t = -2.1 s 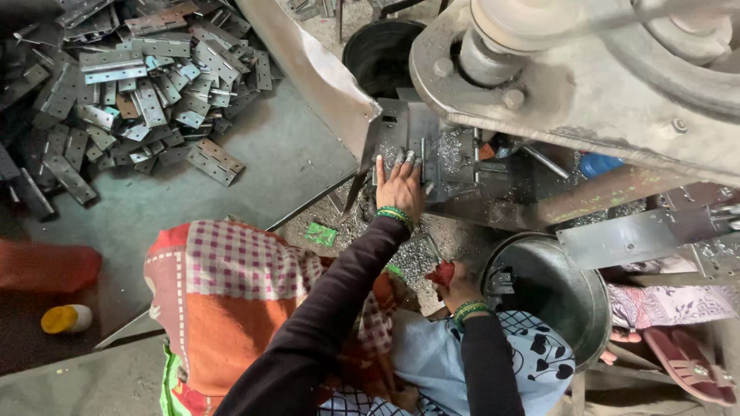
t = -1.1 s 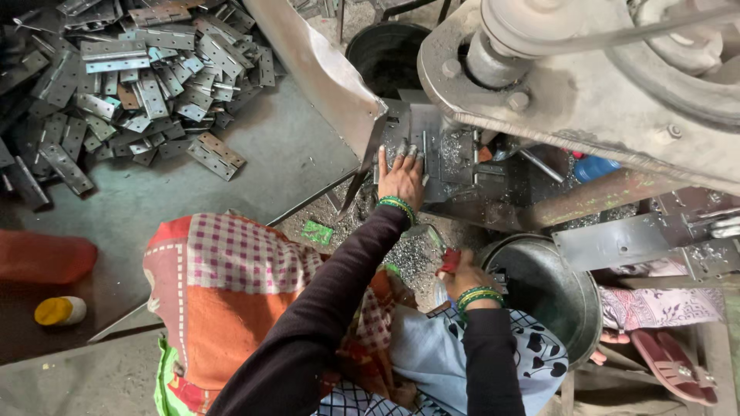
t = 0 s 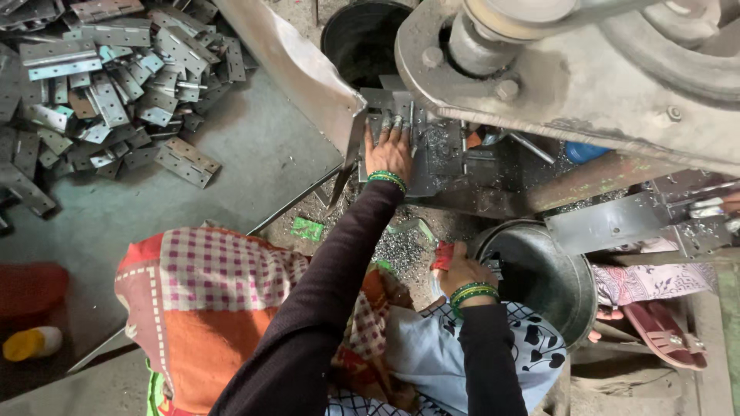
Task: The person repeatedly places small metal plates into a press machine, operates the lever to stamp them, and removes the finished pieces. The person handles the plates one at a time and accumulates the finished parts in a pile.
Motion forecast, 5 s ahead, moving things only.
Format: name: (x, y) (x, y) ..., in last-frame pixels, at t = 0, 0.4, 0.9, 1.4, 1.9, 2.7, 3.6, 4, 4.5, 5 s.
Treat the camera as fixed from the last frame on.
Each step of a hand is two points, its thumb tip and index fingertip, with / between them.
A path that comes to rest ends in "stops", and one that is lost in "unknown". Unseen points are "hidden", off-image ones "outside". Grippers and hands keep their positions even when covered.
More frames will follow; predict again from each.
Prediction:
crank lever with red cloth-wrapped handle: (442, 252) (432, 262) (427, 266) (434, 256) (426, 256) (442, 248) (440, 250) (441, 252) (431, 259) (441, 253)
grey steel hinge: (405, 126) (403, 117) (399, 122) (413, 170) (403, 153) (410, 151) (415, 177) (386, 168) (403, 155) (403, 145)
left hand: (399, 145)/(406, 120) (400, 138)/(405, 119) (405, 141)/(403, 117) (418, 203)/(400, 167) (415, 167)/(405, 154) (404, 178)/(399, 145) (412, 205)/(404, 176) (415, 190)/(402, 159) (409, 174)/(403, 146) (404, 168)/(406, 140)
right hand: (445, 274)/(461, 252) (431, 278)/(446, 253) (433, 281)/(440, 259) (426, 274)/(448, 251) (419, 274)/(437, 247) (435, 266)/(459, 250) (433, 269)/(457, 250) (433, 271)/(458, 250) (430, 271)/(447, 250) (437, 274)/(456, 250)

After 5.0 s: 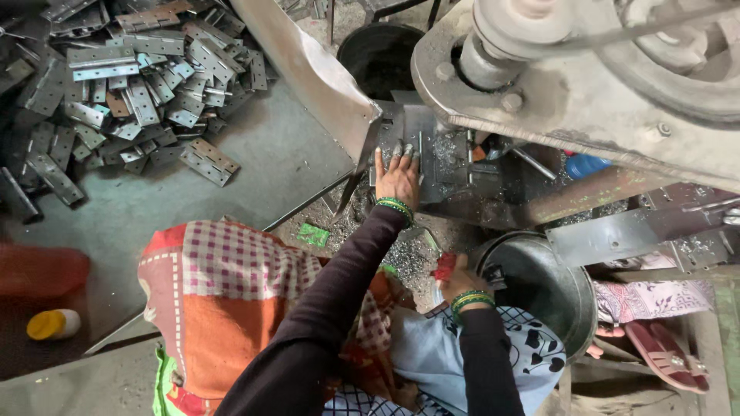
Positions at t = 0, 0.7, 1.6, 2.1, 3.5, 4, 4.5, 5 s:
grey steel hinge: (410, 156) (414, 143) (416, 131) hidden hidden hidden hidden hidden
rust-tinted steel hinge: (209, 162) (209, 162) (209, 162) (209, 162) (268, 189) (279, 187) (378, 168) (380, 171)
left hand: (411, 178)/(414, 152) (412, 162)/(413, 145) (403, 178)/(409, 162) (382, 195)/(393, 173) (271, 179)/(264, 161) (289, 191)/(282, 169) (366, 184)/(372, 167) (403, 207)/(381, 166)

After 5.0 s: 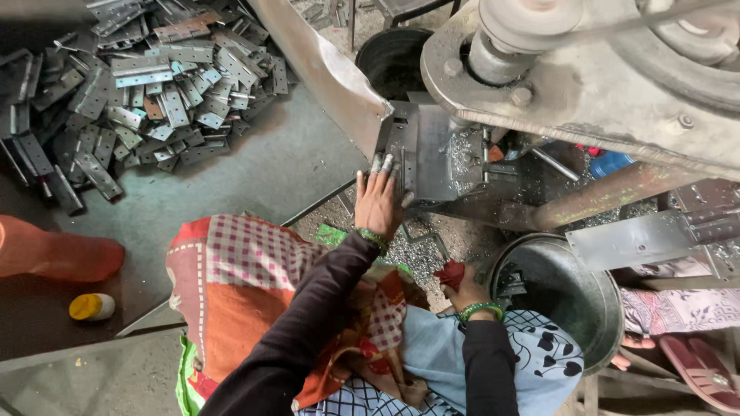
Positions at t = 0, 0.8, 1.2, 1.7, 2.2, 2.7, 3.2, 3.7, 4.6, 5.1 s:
crank lever with red cloth-wrapped handle: (450, 269) (460, 266) (454, 272) (452, 273) (462, 261) (461, 259) (455, 261) (456, 261) (456, 264) (452, 270)
rust-tinted steel hinge: (395, 171) (427, 166) (430, 159) (430, 143) (433, 132) (428, 139) (424, 159) (435, 197) (425, 177) (430, 168)
left hand: (418, 207)/(397, 166) (431, 186)/(427, 165) (429, 177)/(432, 157) (426, 167)/(431, 142) (429, 152)/(433, 130) (445, 169)/(429, 137) (408, 200)/(417, 167) (416, 201)/(425, 198) (423, 198)/(422, 163) (432, 191)/(427, 157)
right hand: (443, 288)/(464, 267) (456, 287)/(476, 267) (446, 287)/(469, 266) (450, 283)/(469, 263) (462, 280)/(482, 267) (459, 280)/(480, 263) (447, 279)/(471, 258) (447, 281)/(472, 259) (450, 278)/(474, 260) (444, 284)/(467, 262)

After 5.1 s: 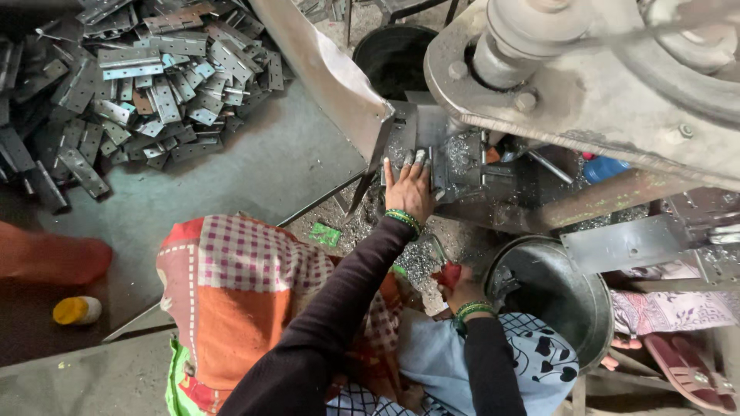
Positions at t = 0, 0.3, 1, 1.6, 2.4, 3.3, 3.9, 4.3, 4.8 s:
crank lever with red cloth-wrapped handle: (447, 272) (458, 258) (451, 270) (449, 273) (446, 275) (453, 266) (452, 263) (452, 266) (444, 275)
rust-tinted steel hinge: (428, 170) (429, 171) (431, 168) (432, 158) (428, 155) (429, 134) stops
left hand: (429, 192)/(424, 158) (424, 195)/(422, 163) (434, 193)/(422, 159) (437, 177)/(428, 153) (419, 182)/(421, 159) (422, 160)/(425, 136) (417, 171)/(421, 145) (412, 172)/(420, 145) (413, 191)/(424, 159)
right hand: (439, 286)/(462, 264) (451, 276)/(477, 263) (448, 289)/(470, 267) (445, 284)/(465, 265) (441, 291)/(460, 271) (448, 284)/(467, 272) (445, 281)/(470, 270) (448, 284)/(469, 269) (439, 288)/(459, 268)

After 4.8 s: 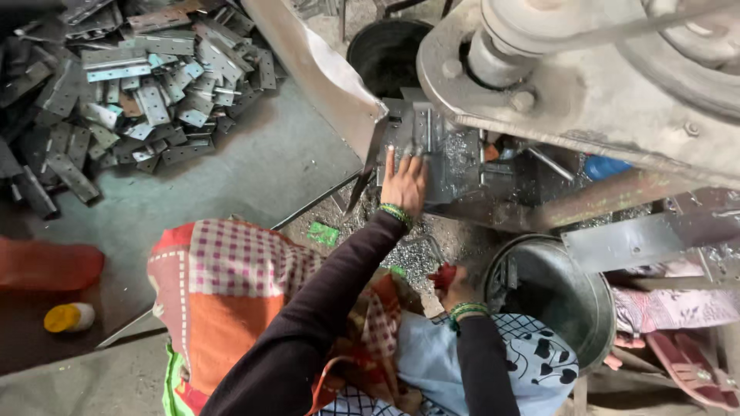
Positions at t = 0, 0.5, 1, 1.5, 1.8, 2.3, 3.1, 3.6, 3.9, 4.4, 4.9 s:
crank lever with red cloth-wrapped handle: (443, 273) (449, 269) (462, 271) (476, 281) (469, 276) (452, 268) (439, 268) (441, 267) (444, 270) stops
bluish steel hinge: (117, 64) (117, 64) (117, 64) (109, 65) (153, 104) (250, 138) (396, 197) (397, 176) (405, 178) (421, 167) (421, 166)
left hand: (411, 190)/(421, 156) (428, 189)/(426, 159) (201, 98)/(172, 70) (142, 85)/(129, 56) (148, 107)/(143, 86) (239, 153)/(242, 138) (396, 205)/(393, 177) (407, 218)/(414, 180) (423, 204)/(410, 167) (424, 191)/(422, 164) (419, 196)/(420, 167)
right hand: (438, 286)/(458, 266) (442, 286)/(464, 261) (452, 289)/(476, 264) (452, 285)/(473, 262) (450, 283)/(470, 260) (442, 286)/(463, 262) (434, 287)/(453, 266) stops

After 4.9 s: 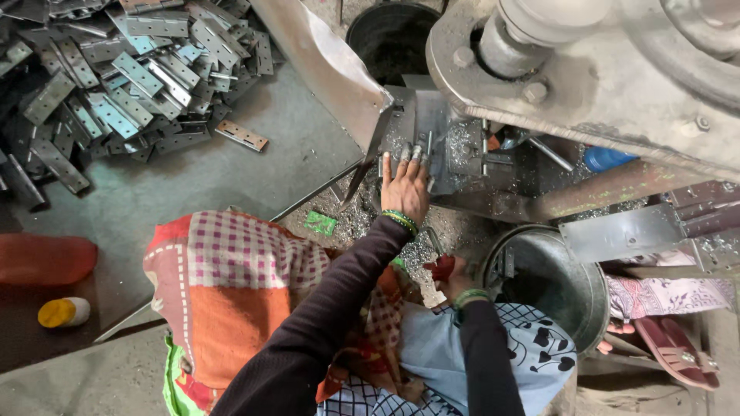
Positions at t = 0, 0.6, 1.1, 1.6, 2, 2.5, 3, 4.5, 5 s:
crank lever with red cloth-wrapped handle: (442, 263) (443, 262) (453, 254) (456, 248) (448, 259) (441, 259) (438, 257) (450, 260) (443, 264)
bluish steel hinge: (422, 156) (425, 142) (425, 132) (427, 121) (426, 118) (431, 189) (423, 165) (420, 158) (422, 156)
left hand: (419, 186)/(420, 157) (421, 170)/(422, 148) (417, 157)/(427, 129) (426, 141)/(428, 119) (429, 140)/(426, 117) (421, 202)/(424, 184) (445, 198)/(438, 175) (427, 181)/(420, 149) (426, 182)/(423, 150)
right hand: (439, 280)/(455, 254) (442, 277)/(460, 250) (449, 272)/(468, 253) (454, 274)/(473, 255) (447, 276)/(461, 251) (437, 273)/(451, 250) (435, 276)/(450, 246) (443, 273)/(465, 248) (433, 279)/(456, 261)

